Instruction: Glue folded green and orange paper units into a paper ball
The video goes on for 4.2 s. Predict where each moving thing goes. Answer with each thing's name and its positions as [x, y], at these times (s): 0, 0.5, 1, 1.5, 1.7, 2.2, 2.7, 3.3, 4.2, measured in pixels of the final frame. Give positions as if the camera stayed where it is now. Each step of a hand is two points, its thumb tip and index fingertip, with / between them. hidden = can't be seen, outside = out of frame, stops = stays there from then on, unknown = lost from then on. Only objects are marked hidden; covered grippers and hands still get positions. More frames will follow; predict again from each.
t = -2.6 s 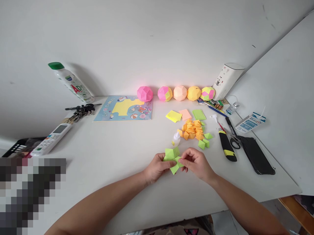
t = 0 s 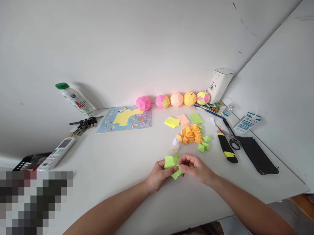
small white glue bottle: [175, 145] [175, 145] [175, 145] [174, 146] [178, 142] [183, 153] [183, 155] [196, 159] [191, 162]
orange folded paper unit: [179, 138] [179, 138] [175, 139] [171, 140] stops
left hand: [178, 167]/[181, 168] [178, 169]/[180, 168] [177, 169]/[179, 167] [176, 168]/[177, 169] [176, 168]/[178, 167] [175, 171]/[179, 169] [175, 172]/[180, 167] [181, 174]/[177, 173] [182, 176]/[180, 174]
right hand: [178, 166]/[180, 166] [184, 153]/[184, 152] [175, 149]/[176, 137] [174, 151]/[174, 143] [183, 145]/[183, 138] [190, 150]/[184, 151] [190, 153]/[184, 150] [197, 158]/[198, 155] [191, 159]/[193, 158]

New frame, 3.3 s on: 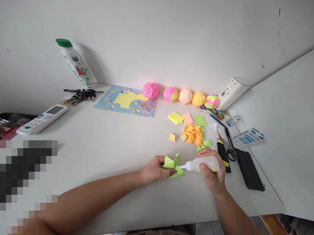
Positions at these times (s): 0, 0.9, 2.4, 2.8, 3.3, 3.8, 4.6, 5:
small white glue bottle: [202, 164] [196, 166] [195, 167] [195, 167] [194, 167] [195, 166] stops
right hand: [200, 162]/[202, 160] [194, 162]/[196, 162] [190, 163]/[195, 162] [190, 164]/[194, 163] [189, 163]/[194, 163] [190, 162]/[194, 162] stops

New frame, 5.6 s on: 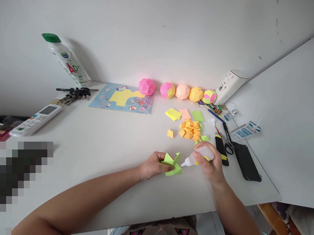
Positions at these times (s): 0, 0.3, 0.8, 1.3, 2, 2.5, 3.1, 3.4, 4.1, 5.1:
green folded paper assembly: [173, 164] [172, 162] [171, 160] [170, 158] [172, 158] [172, 157] [173, 157] [173, 157] [174, 161] [173, 165]
small white glue bottle: [199, 156] [204, 137] [186, 136] stops
left hand: [176, 170]/[175, 167] [174, 167]/[173, 165] [172, 165]/[173, 160] [172, 162]/[172, 159] [170, 158]/[171, 157] [170, 153]/[170, 155] [170, 153]/[171, 155] [170, 154]/[171, 155] [170, 157]/[171, 159] [172, 157]/[166, 168]
right hand: [195, 151]/[198, 152] [209, 139]/[207, 136] [183, 142]/[186, 133] [190, 148]/[188, 149] [179, 160]/[178, 163] [180, 158]/[178, 163] [181, 158]/[180, 164] [180, 159]/[179, 164] [178, 160]/[176, 160] [175, 167]/[182, 165]

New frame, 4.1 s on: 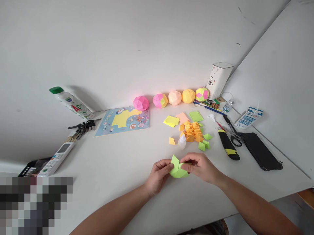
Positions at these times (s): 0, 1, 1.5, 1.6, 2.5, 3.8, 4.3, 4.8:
left hand: [173, 164]/[175, 166] [175, 164]/[173, 177] [180, 171]/[180, 176] [180, 173]/[182, 175] [176, 165]/[178, 169] [180, 176]/[182, 176] [174, 169]/[178, 166] [178, 170]/[181, 167]
right hand: [181, 166]/[180, 166] [180, 174]/[188, 170] [179, 173]/[185, 169] [179, 172]/[185, 168] [178, 173]/[176, 157] [179, 172]/[176, 162] [181, 163]/[180, 155] [180, 161]/[179, 154]

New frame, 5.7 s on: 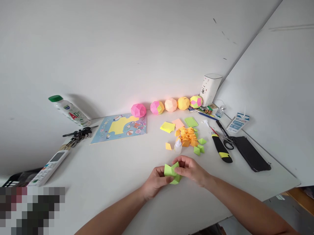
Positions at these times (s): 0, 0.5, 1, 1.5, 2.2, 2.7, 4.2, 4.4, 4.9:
green folded paper assembly: [173, 172] [173, 180] [176, 178] [175, 178] [175, 179] [173, 182] [171, 184] stops
small white glue bottle: [178, 146] [178, 146] [178, 146] [178, 146] [190, 145] [199, 164] [194, 169] stops
left hand: [174, 178]/[175, 177] [175, 174]/[172, 176] [171, 173]/[172, 176] stops
right hand: [174, 169]/[173, 165] [173, 179]/[172, 168] [188, 149]/[188, 150] [183, 151]/[182, 143] [191, 153]/[192, 142] [200, 163]/[201, 156] [193, 169]/[194, 161] stops

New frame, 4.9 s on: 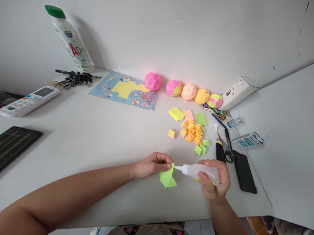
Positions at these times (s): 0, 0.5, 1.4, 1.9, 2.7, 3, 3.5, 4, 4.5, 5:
small white glue bottle: [200, 173] [200, 173] [200, 173] [199, 175] [200, 170] [198, 167] [196, 162] [192, 160] [194, 158] [202, 151]
right hand: [199, 172]/[205, 165] [199, 173]/[204, 165] [198, 172]/[205, 164] [198, 174]/[203, 166] [200, 167]/[205, 159] [199, 162]/[203, 154] [198, 154]/[198, 149] [195, 150]/[193, 148] [198, 147]/[195, 147] [209, 146]/[200, 147]

